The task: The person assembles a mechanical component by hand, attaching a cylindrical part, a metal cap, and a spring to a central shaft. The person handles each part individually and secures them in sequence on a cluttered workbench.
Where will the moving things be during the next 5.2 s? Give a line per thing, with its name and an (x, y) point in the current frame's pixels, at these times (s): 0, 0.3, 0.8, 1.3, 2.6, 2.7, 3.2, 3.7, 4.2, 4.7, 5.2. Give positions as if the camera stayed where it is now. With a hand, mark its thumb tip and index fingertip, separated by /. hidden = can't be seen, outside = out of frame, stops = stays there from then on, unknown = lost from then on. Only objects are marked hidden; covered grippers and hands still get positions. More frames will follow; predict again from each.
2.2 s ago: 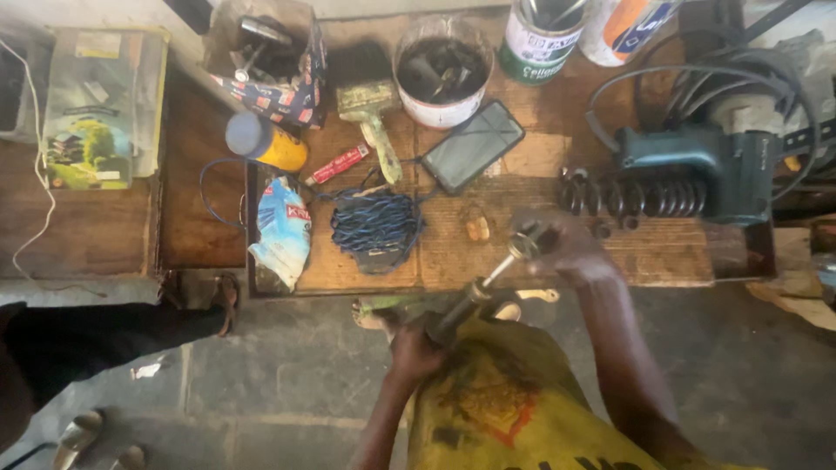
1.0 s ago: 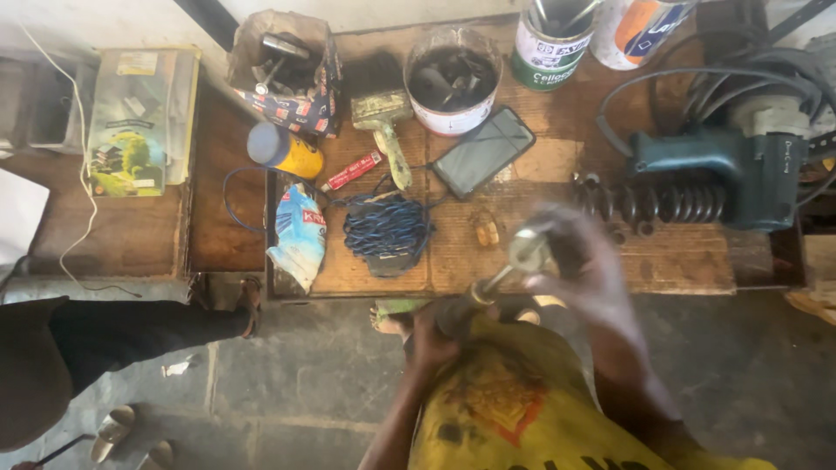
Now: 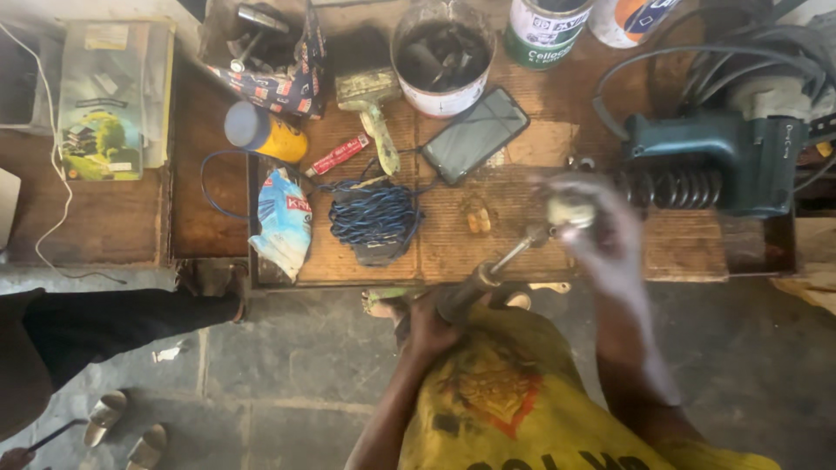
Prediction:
shock absorber damper with steel rod: (483, 277) (491, 283) (495, 281) (491, 284) (480, 258) (481, 255) (478, 277) (452, 261) (446, 258) stops
white ring washer: (570, 211) (572, 229) (539, 249) (530, 248) (513, 182) (520, 181) (583, 142) (566, 176) (550, 209) (477, 194) (477, 194)
left hand: (465, 312)/(465, 290) (467, 315)/(469, 296) (474, 312)/(481, 291) (471, 316)/(477, 294) (461, 319)/(453, 310) (461, 324)/(444, 312) (448, 333)/(440, 318) (432, 326)/(427, 313) (436, 322)/(441, 305) (439, 321)/(439, 310) (443, 320)/(442, 311)
right hand: (559, 230)/(553, 188) (568, 246)/(560, 209) (563, 290)/(547, 230) (542, 243)/(536, 223) (497, 194)/(500, 164) (505, 190)/(519, 156) (571, 135)/(575, 138) (530, 235)/(530, 205) (550, 239)/(548, 196) (592, 219)/(572, 211) (564, 223)/(545, 197)

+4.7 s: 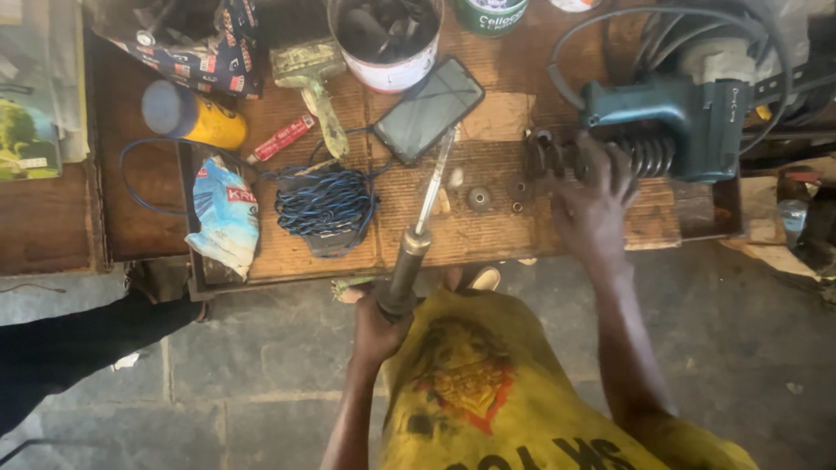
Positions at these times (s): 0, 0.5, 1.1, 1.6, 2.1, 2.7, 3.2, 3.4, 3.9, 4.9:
shock absorber damper with steel rod: (414, 243) (414, 240) (427, 244) (443, 255) (451, 271) (445, 261) (443, 247) (456, 241) (406, 238) (369, 245)
large dark metal disc cap: hidden hidden (534, 148) (501, 170) (491, 216) (478, 211) (458, 203) (480, 207) (398, 231) (345, 261)
left hand: (409, 309)/(408, 297) (413, 307)/(411, 299) (417, 314)/(413, 299) (425, 315)/(416, 301) (436, 321)/(431, 304) (433, 306)/(434, 278) (445, 283)/(446, 262) (451, 284)/(438, 226) (436, 240)/(444, 233) (373, 242)/(389, 248)
right hand: (556, 194)/(536, 187) (529, 200)/(509, 174) (518, 172)/(509, 131) (516, 198)/(497, 156) (498, 253)/(475, 217) (526, 262)/(490, 213) (434, 280)/(426, 226) (439, 277)/(433, 232) (437, 257)/(428, 199) (477, 208)/(486, 178)

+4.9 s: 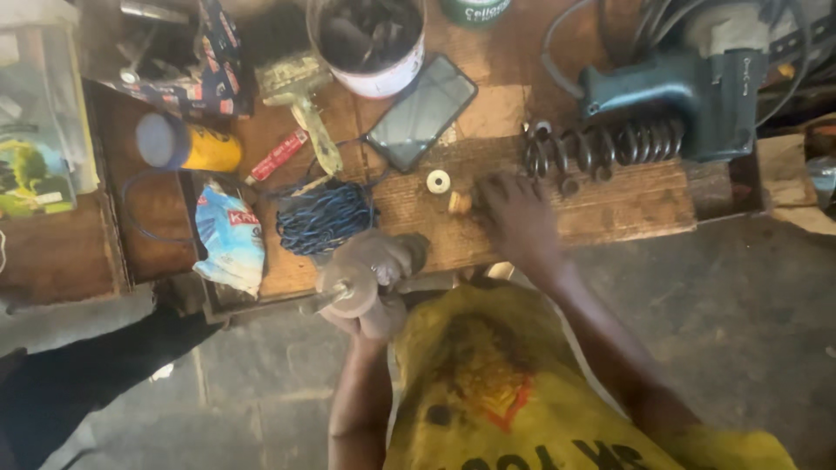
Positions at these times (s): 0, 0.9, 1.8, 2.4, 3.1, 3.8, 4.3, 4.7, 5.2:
shock absorber damper with steel rod: (370, 272) (389, 267) (413, 230) (404, 233) (376, 253) (382, 256) (384, 253) (390, 256) (389, 245)
large dark metal disc cap: (347, 290) (389, 243) (432, 199) (397, 224) (368, 243) (369, 254) (381, 238) (388, 245) (390, 232)
small metal washer: hidden (473, 216) (415, 206) hidden hidden hidden hidden hidden hidden
left hand: (372, 271)/(390, 272) (397, 252)/(405, 239) (455, 226)/(427, 195) (453, 236)/(415, 177) (362, 276)/(351, 221) (367, 299)/(346, 236) (390, 271)/(361, 218) (398, 274)/(374, 217) (409, 265)/(385, 196)
right hand: (480, 216)/(488, 185) (480, 229)/(475, 200) (446, 221)/(439, 227) (431, 262)/(405, 205) (589, 178)/(593, 125) (543, 121)/(546, 121) (534, 114)/(542, 117) (536, 113)/(541, 110) (508, 151)/(509, 89)

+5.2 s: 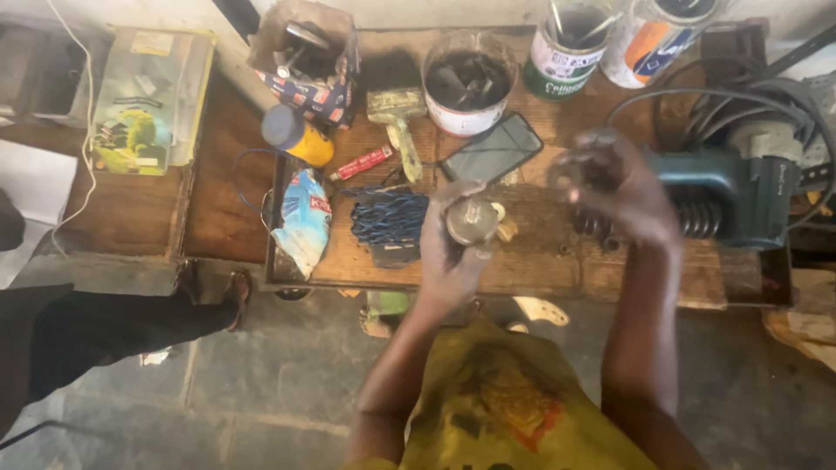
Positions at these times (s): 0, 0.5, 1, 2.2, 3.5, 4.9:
shock absorber damper with steel rod: (468, 230) (476, 232) (468, 223) (460, 230) (476, 261) (470, 244)
large dark metal disc cap: (472, 219) (485, 219) (475, 192) (463, 202) (486, 248) (479, 216)
dark flat metal washer: (575, 175) (562, 186) (584, 206) hidden hidden hidden
left hand: (485, 246)/(471, 192) (473, 242)/(491, 190) (501, 218)/(482, 175) (496, 227)/(472, 189) (509, 256)/(498, 238) (500, 238)/(496, 214)
right hand: (570, 189)/(580, 142) (595, 181)/(554, 162) (596, 219)/(588, 174) (587, 210)/(591, 163) (475, 280)/(495, 220) (521, 248)/(543, 192)

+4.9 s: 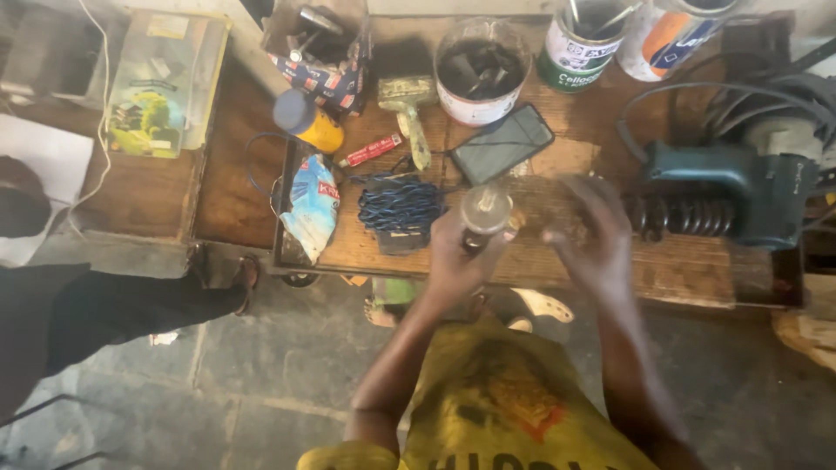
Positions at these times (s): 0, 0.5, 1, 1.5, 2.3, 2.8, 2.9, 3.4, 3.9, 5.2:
shock absorber damper with steel rod: (475, 236) (469, 234) (475, 237) (486, 244) (500, 275) (489, 250) (487, 254) (497, 235) (503, 238) (488, 232)
large dark metal disc cap: (486, 209) (474, 208) (484, 208) (605, 183) hidden hidden hidden hidden (543, 208) (488, 230)
left hand: (506, 231)/(503, 206) (492, 232)/(494, 212) (495, 240)/(502, 215) (512, 242)/(505, 229) (513, 269)/(510, 256) (491, 259)/(501, 234) (490, 258)/(505, 232) (516, 245)/(503, 210) (521, 247)/(515, 220) (486, 247)/(494, 210)
right hand: (528, 242)/(552, 185) (474, 244)/(463, 185) (478, 241)/(483, 178) (587, 212)/(594, 138) (546, 226)/(550, 206) (563, 267)/(552, 209) (568, 241)/(550, 207) (587, 231)/(596, 176) (550, 236)/(551, 179) (517, 234)/(526, 201)

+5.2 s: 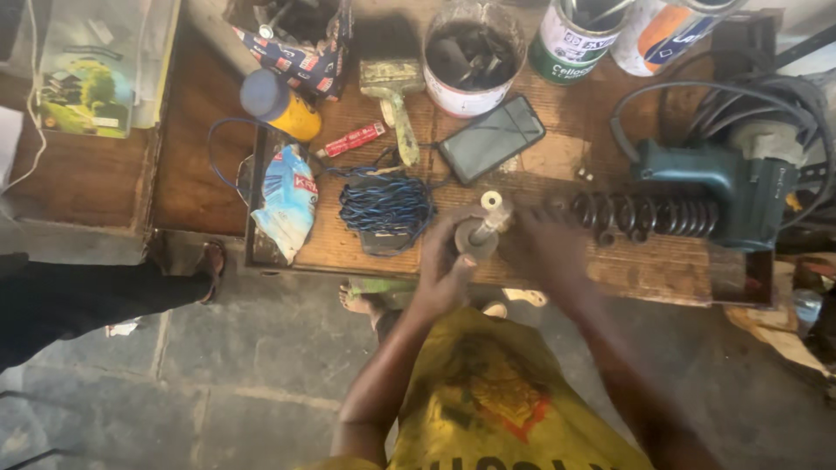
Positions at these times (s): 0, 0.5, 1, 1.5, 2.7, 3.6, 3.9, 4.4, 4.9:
shock absorber damper with steel rod: (475, 240) (476, 235) (467, 227) (455, 237) (469, 232) (471, 235) (472, 236) (469, 232) (467, 230)
white ring washer: (491, 200) (491, 200) (523, 195) (505, 239) stops
large dark metal disc cap: (475, 238) (476, 233) (467, 226) (457, 235) (471, 228) (471, 231) (470, 234) hidden hidden
orange rubber bushing: hidden (526, 217) (535, 213) (543, 209) hidden (494, 203) (493, 216) (470, 227) (468, 221)
left hand: (475, 259)/(481, 215) (478, 250)/(482, 209) (461, 243)/(475, 216) (455, 250)/(470, 224) (462, 253)/(475, 220) (473, 257)/(480, 219) (471, 255)/(479, 213) (478, 245)/(474, 201) (469, 243)/(470, 184)
right hand: (501, 235)/(512, 200) (509, 228)/(511, 191) (522, 210)/(530, 183) (564, 222)/(560, 197) (544, 233)/(533, 203) (504, 235)/(492, 178) (492, 245)/(485, 190) (475, 253)/(457, 207) (496, 243)/(501, 174)

